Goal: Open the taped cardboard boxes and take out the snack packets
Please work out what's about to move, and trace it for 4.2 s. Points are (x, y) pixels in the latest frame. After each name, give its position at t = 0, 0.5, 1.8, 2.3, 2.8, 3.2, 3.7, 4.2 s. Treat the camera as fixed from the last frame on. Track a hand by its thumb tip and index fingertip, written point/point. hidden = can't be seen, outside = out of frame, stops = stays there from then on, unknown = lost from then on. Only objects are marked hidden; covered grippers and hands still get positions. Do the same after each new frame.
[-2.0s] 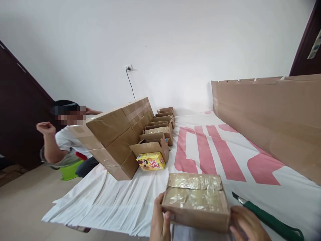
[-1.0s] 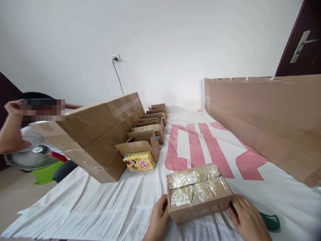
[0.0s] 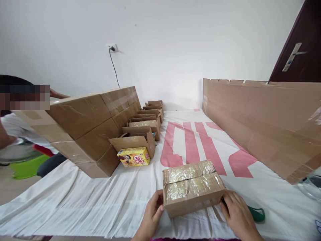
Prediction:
green utility knife: (254, 213) (243, 208) (192, 183) (234, 177) (238, 178) (240, 176) (254, 177) hidden
left hand: (163, 205)/(168, 192) (175, 218)/(163, 181) (176, 223)/(163, 181) (176, 220)/(163, 181) (175, 219)/(163, 182) (175, 219)/(164, 181) (174, 219)/(163, 181) (176, 227)/(158, 181)
right hand: (222, 201)/(218, 194) (228, 198)/(224, 193) (187, 184)/(184, 185) (217, 176)/(210, 179) (222, 177)/(215, 180) (224, 175)/(218, 178) (227, 171)/(226, 176) unknown

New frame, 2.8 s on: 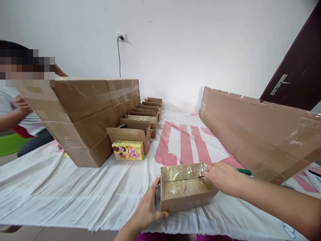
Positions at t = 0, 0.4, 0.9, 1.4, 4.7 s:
green utility knife: (241, 171) (241, 170) (253, 171) hidden (234, 198)
left hand: (166, 214)/(158, 177) (166, 214)/(159, 177) (166, 214)/(158, 177) (167, 221)/(154, 176) (154, 212)/(149, 199)
right hand: (216, 176)/(210, 179) (218, 175)/(213, 178) (222, 171)/(220, 176) unknown

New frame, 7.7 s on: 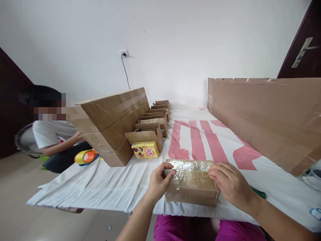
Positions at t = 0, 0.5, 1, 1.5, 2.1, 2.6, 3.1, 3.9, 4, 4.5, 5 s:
left hand: (175, 171)/(172, 170) (174, 171)/(175, 170) (174, 172)/(175, 171) (174, 172)/(175, 171) (172, 171)/(175, 163) (172, 170)/(175, 167) (172, 171)/(176, 168) (174, 170)/(177, 168) (174, 170)/(177, 168) (175, 170)/(177, 169) (178, 168)/(180, 169)
right hand: (214, 174)/(209, 178) (211, 168)/(210, 172) (207, 175)/(205, 176) (207, 168)/(208, 173) (216, 148)/(216, 151) (197, 158)/(195, 163) (183, 158)/(191, 163) (200, 167)/(194, 156) (200, 168)/(193, 157) (198, 170)/(191, 162) (184, 165)/(179, 160)

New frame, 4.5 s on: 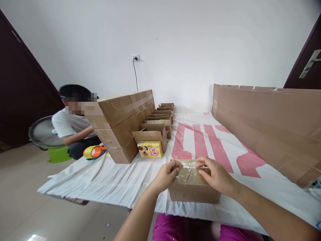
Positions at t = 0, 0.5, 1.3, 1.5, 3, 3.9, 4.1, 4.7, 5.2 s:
left hand: (179, 169)/(182, 169) (183, 167)/(184, 169) (182, 167)/(182, 172) (182, 167)/(182, 172) (188, 172)/(183, 172) (188, 175)/(183, 174) (186, 171)/(181, 170) (182, 203)/(183, 199) (176, 184)/(181, 183)
right hand: (202, 170)/(196, 162) (188, 165)/(185, 160) (193, 170)/(191, 172) (194, 171)/(190, 172) (200, 174)/(198, 177) (218, 186)/(219, 195) (233, 186)/(236, 191) (257, 224)/(248, 219) (257, 235)/(250, 213)

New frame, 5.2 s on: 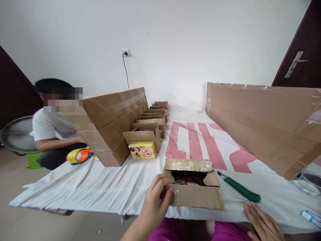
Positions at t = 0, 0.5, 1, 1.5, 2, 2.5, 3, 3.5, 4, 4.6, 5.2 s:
left hand: (169, 187)/(174, 185) (190, 169)/(196, 171) (188, 166)/(192, 168) (184, 157)/(186, 156) (180, 171)/(181, 158) (182, 171)/(180, 159) (199, 165)/(192, 153) (183, 143)/(179, 145) (170, 163)/(177, 159) (179, 176)/(179, 164) (176, 169)/(180, 167)
right hand: (249, 230)/(243, 209) (250, 221)/(244, 210) (238, 187)/(233, 180) (202, 164)/(196, 165) (193, 165)/(193, 167) (189, 162)/(189, 163) (198, 137)/(191, 145) (190, 145)/(184, 144) (198, 164)/(197, 167) (197, 166)/(194, 167) (200, 154)/(199, 156)

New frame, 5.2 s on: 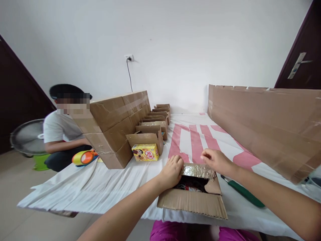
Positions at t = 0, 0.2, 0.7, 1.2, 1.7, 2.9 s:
green utility knife: (243, 192) (243, 192) (229, 171) (218, 172) (216, 172) (214, 173)
right hand: (203, 156)/(202, 159) (227, 173)/(227, 172) (230, 172)/(219, 163) (221, 174)/(209, 168) (218, 173)/(207, 166) (219, 176)/(209, 168)

